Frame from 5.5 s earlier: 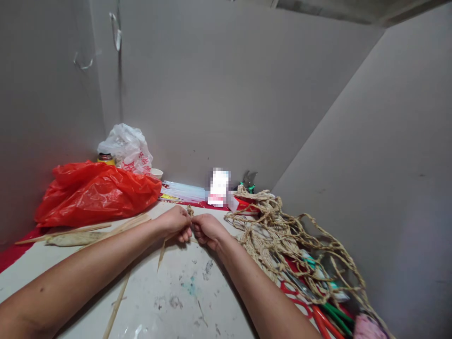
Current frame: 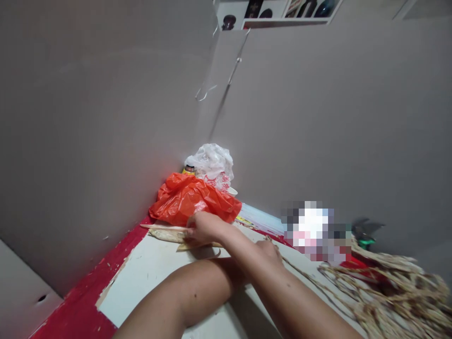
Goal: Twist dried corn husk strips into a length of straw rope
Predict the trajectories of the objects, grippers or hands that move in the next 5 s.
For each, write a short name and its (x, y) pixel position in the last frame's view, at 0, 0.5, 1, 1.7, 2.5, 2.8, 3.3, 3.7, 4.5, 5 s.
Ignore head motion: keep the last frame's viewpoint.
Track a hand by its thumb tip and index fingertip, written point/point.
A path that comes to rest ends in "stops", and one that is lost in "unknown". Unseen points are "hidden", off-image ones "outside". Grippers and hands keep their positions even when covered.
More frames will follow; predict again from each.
twisted corn husk rope: hidden hidden hidden (280, 248) (280, 247) (279, 247) (281, 246) (279, 249) (288, 255) (284, 249)
dried corn husk strip: (173, 229) (196, 240) (302, 296) (284, 310) (269, 303) (275, 302) (293, 297) (277, 310) (318, 296) (310, 322)
right hand: (191, 234)/(190, 232) (206, 212)/(198, 214) (294, 256)/(296, 259) (285, 277)/(290, 284) (282, 267)/(285, 278) (295, 266)/(297, 278) outside (291, 276)/(303, 291) (301, 236)/(295, 235) (303, 267)/(311, 272)

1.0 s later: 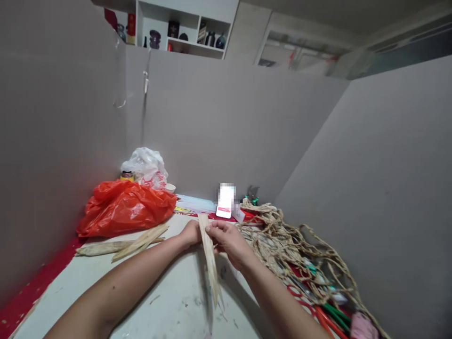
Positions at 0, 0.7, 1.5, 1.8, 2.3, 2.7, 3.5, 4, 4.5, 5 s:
dried corn husk strip: (210, 256) (209, 274) (200, 274) (204, 272) (215, 261) (204, 277) (219, 252) (219, 274) (209, 276) (203, 276)
right hand: (203, 229)/(207, 231) (207, 248)/(210, 251) (206, 241)/(207, 249) (214, 237)/(215, 245) (317, 209)/(329, 214) (208, 245)/(215, 253) (207, 213)/(206, 213) (213, 235)/(219, 236) (208, 242)/(212, 237) (205, 238)/(209, 243)

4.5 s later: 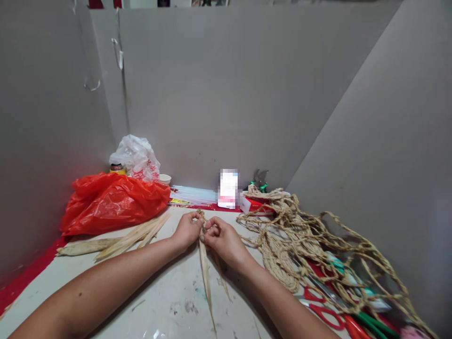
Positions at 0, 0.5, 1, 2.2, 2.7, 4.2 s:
twisted corn husk rope: (203, 218) (202, 217) (203, 217) (201, 228) (202, 220) (206, 219)
dried corn husk strip: (206, 276) (198, 276) (198, 280) (210, 277) (207, 283) (225, 262)
right hand: (203, 238)/(208, 232) (200, 234)/(205, 239) (203, 234)/(205, 240) (177, 206)/(175, 212) (193, 240)/(200, 241) (216, 224)/(216, 228)

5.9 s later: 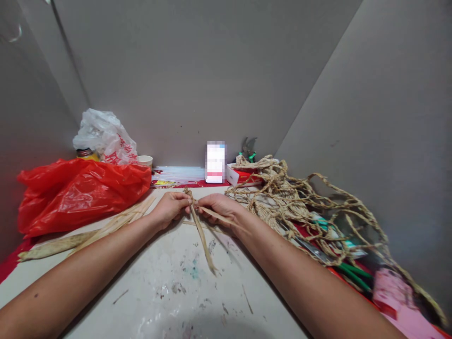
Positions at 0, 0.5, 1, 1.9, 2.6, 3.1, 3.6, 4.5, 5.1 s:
dried corn husk strip: (203, 237) (190, 248) (163, 235) (165, 233) (158, 238) (182, 233) (191, 226) (205, 231) (207, 243)
left hand: (194, 202)/(192, 204) (195, 200)/(188, 206) (192, 203)/(190, 204) (194, 202)/(192, 203) (191, 205)/(193, 207) (189, 210)/(196, 210) (183, 197)/(188, 197) (195, 207)/(190, 214) (193, 211)/(189, 215)
right hand: (195, 206)/(194, 208) (193, 204)/(195, 211) (190, 203)/(190, 212) (187, 200)/(193, 209) (190, 205)/(189, 209) (189, 206)/(198, 208) (192, 205)/(193, 207) (191, 212)/(193, 219) (194, 214)/(199, 221)

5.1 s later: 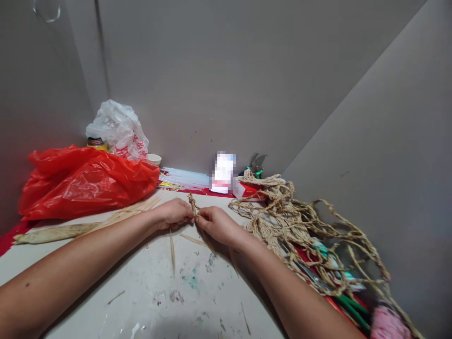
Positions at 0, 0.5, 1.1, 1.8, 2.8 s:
dried corn husk strip: (209, 252) (209, 264) (170, 241) (175, 241) (208, 257)
left hand: (197, 217)/(193, 220) (197, 216)/(186, 214) (201, 213)/(189, 213) (194, 217)/(194, 221) (197, 215)/(194, 222)
right hand: (198, 220)/(202, 228) (188, 227)/(194, 236) (203, 201)/(205, 210) (194, 214)/(197, 220) (196, 218)/(197, 222)

